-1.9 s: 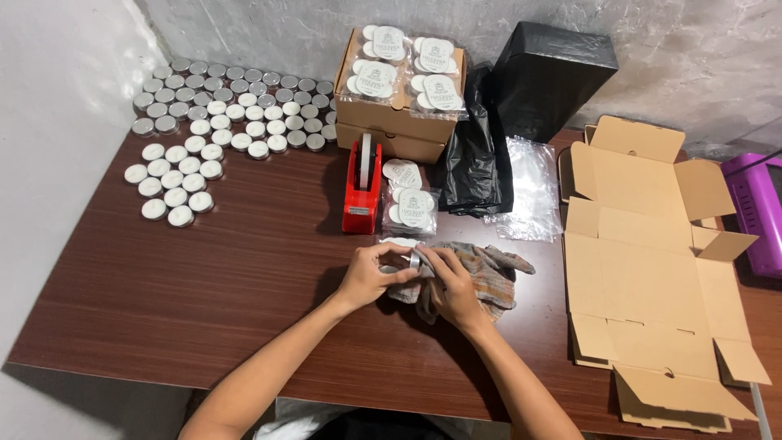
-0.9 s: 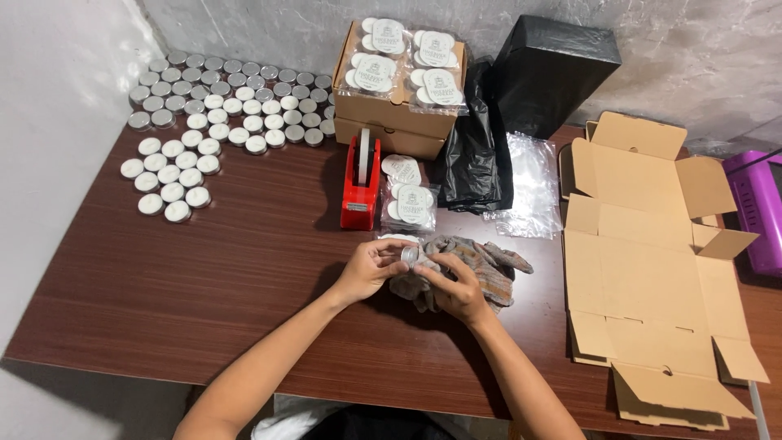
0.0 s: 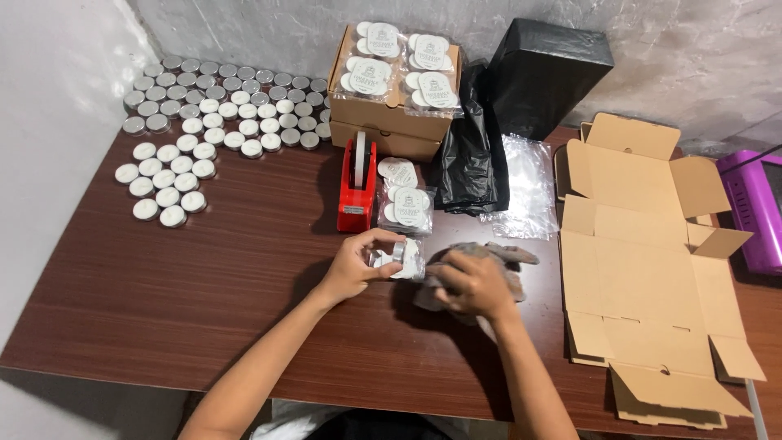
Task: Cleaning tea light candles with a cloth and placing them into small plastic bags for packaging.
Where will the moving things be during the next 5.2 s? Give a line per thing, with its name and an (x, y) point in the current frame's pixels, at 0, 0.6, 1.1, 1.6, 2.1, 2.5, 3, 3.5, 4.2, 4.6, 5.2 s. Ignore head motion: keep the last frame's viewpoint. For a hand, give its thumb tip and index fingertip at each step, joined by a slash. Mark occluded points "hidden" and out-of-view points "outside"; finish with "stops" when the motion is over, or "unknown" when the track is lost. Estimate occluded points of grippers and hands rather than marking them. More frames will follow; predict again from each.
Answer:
white tea light candle: (398, 253) (404, 274) (398, 303) (397, 309) (397, 309) (397, 309) (393, 310) (411, 254) (411, 255) (411, 259) (403, 252)
gray and orange plaid cloth: (477, 271) (504, 274) (504, 274) (504, 274) (504, 274) (504, 274) (504, 274) (449, 284) (440, 271) stops
labeled packet of tea lights: (401, 260) (401, 260) (400, 257) (402, 265) (410, 263) (414, 208) (410, 203) stops
left hand: (405, 269)/(402, 237) (407, 290)/(411, 246) (385, 262)/(376, 247) (392, 276)/(374, 246) (391, 258)/(387, 237) (399, 272)/(387, 271) (392, 328)/(398, 299) (417, 273)/(414, 243) (416, 268)/(416, 246) (417, 270)/(415, 247) (407, 256)/(412, 240)
right hand: (434, 283)/(431, 271) (413, 277)/(408, 274) (397, 326)/(405, 307) (396, 292)/(404, 249) (407, 283)/(413, 241) (409, 227)/(408, 201) (485, 252)/(510, 218) (459, 261)/(446, 262) (416, 267)/(408, 262) (427, 260)/(417, 255) (423, 257)/(411, 242)

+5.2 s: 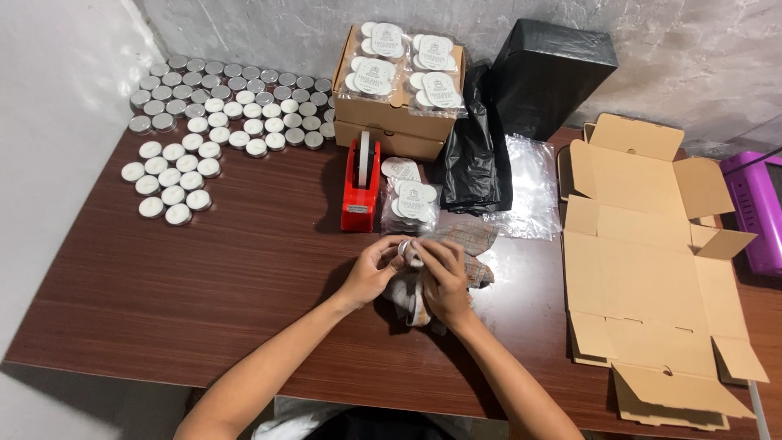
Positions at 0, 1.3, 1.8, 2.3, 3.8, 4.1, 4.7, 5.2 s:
white tea light candle: (406, 251) (408, 252) (411, 254) (414, 257) (392, 258) stops
gray and orange plaid cloth: (440, 269) (443, 266) (438, 269) (442, 269) (527, 275) (610, 287) stops
small clear plastic bag: hidden hidden hidden hidden hidden hidden (525, 195) (541, 187)
left hand: (409, 255)/(415, 238) (411, 263)/(415, 239) (415, 266)/(414, 240) (416, 264)/(419, 243) (398, 271)/(400, 250) stops
right hand: (425, 256)/(413, 241) (418, 268)/(403, 266) (425, 258)/(430, 243) (429, 253)/(426, 247) (518, 269)/(522, 246) (575, 257)/(593, 226) (532, 207)/(541, 202) (565, 186)/(567, 180)

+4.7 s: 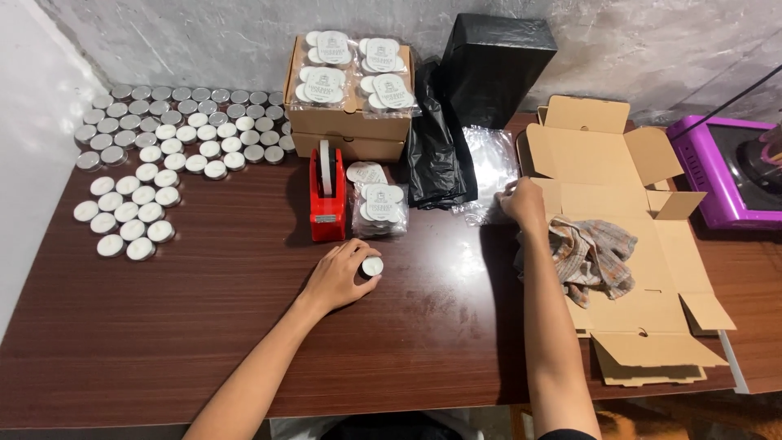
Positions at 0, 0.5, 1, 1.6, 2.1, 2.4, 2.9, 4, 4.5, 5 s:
white tea light candle: (373, 266) (372, 265) (372, 265) (379, 273) (394, 281) (394, 282) (391, 281) (408, 287) (410, 288) (400, 308)
small clear plastic bag: (492, 183) (505, 174) (469, 208) (436, 263) (410, 281) (399, 282) (392, 283) (388, 271) (391, 275) (394, 274)
left hand: (377, 279)/(376, 259) (377, 279)/(376, 258) (379, 285)/(377, 252) (385, 288)/(384, 263) (397, 297)/(401, 266) (396, 295)/(400, 260) (389, 297)/(389, 257) (381, 301)/(376, 301) (372, 297)/(380, 296) (385, 303)/(387, 297)
right hand: (501, 194)/(509, 189) (527, 171)/(528, 164) (507, 201)/(510, 179) (447, 292)/(449, 285) (415, 291)/(413, 273) (403, 295)/(402, 272) (394, 295)/(391, 273) (405, 301)/(405, 276) (407, 301)/(407, 277) (397, 322)/(396, 305)

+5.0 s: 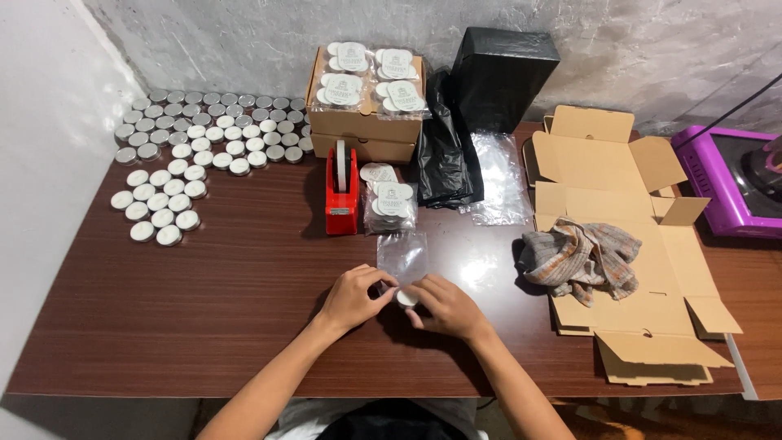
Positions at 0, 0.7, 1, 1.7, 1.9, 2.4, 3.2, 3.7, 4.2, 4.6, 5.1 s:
white tea light candle: (407, 297) (409, 270) (408, 276) (414, 253) (413, 254) (407, 259) (405, 245) (408, 248) (406, 248) (406, 249) (391, 249)
left hand: (392, 291)/(395, 286) (395, 289)/(398, 284) (397, 293)/(399, 288) (393, 294)/(397, 290) (392, 299)/(395, 296) (391, 305)/(386, 280) (386, 308)/(389, 278) (385, 312)/(391, 268) (388, 312)/(391, 260) (389, 311)/(390, 262) (386, 310)/(386, 265)
right hand: (404, 309)/(403, 293) (415, 283)/(420, 284) (407, 291)/(408, 289) (400, 299)/(411, 277) (405, 307)/(414, 303) (405, 289)/(406, 277) (404, 289)/(410, 263) (401, 294)/(415, 247) (400, 297)/(416, 252) (400, 299)/(404, 254) (398, 302)/(394, 265)

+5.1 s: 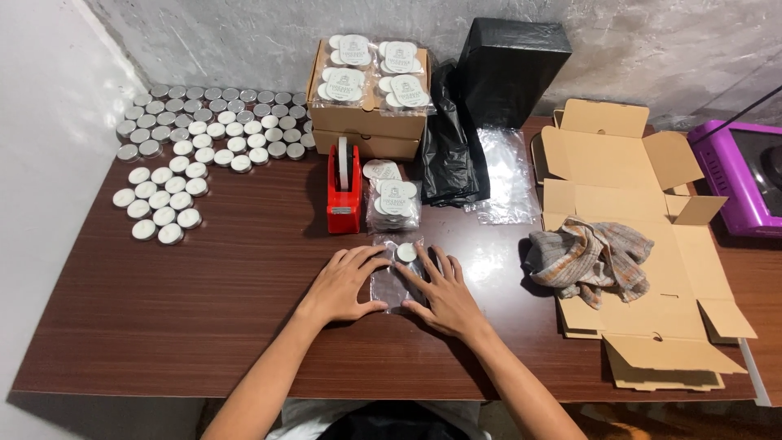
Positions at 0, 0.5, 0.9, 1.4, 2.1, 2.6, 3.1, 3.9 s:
gray and orange plaid cloth: (590, 260) (590, 260) (590, 260) (590, 260) (596, 255) (490, 255) (453, 264) (457, 265)
small clear plastic bag: (395, 273) (376, 280) stops
white tea light candle: (188, 218) (188, 218) (196, 221) (215, 230) (345, 238) (393, 237) (395, 243) (397, 243)
left hand: (388, 312)/(388, 265) (257, 224)/(243, 206) (227, 234)/(207, 222) (226, 236)/(212, 220) (354, 255)/(352, 226) (403, 251)/(398, 224) (410, 261)/(398, 231) (408, 253)/(402, 231)
right hand: (400, 304)/(396, 266) (402, 299)/(407, 255) (394, 300)/(395, 258) (392, 301)/(395, 259) (548, 274)/(566, 246) (505, 247)/(502, 225) (404, 256)/(404, 240) (414, 262)/(402, 261)

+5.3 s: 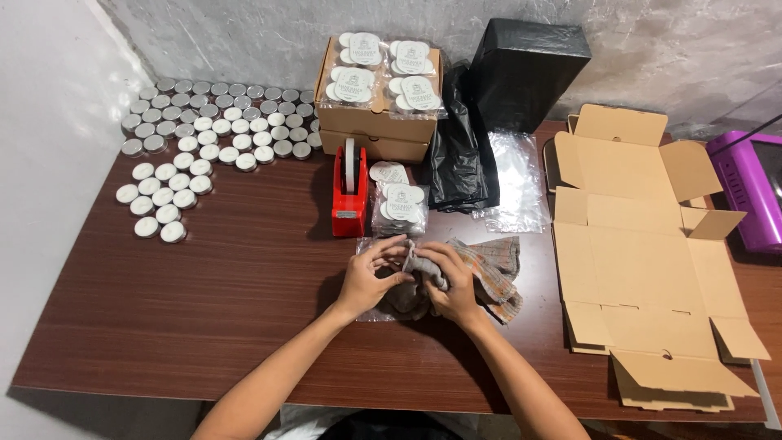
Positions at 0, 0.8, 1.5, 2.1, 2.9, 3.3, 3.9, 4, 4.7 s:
white tea light candle: (408, 254) (408, 261) (397, 255) (399, 258) (401, 250) (403, 249) (394, 256) (397, 256) (390, 258)
left hand: (415, 277)/(404, 235) (414, 276)/(409, 247) (405, 264)/(401, 238) (408, 269)/(400, 241) stops
right hand: (422, 266)/(416, 250) (423, 269)/(409, 254) (410, 272)/(396, 261) (417, 262)/(404, 246) (415, 271)/(397, 262) (410, 276)/(392, 268) (414, 266)/(406, 249) (409, 276)/(397, 265) (413, 276)/(412, 249)

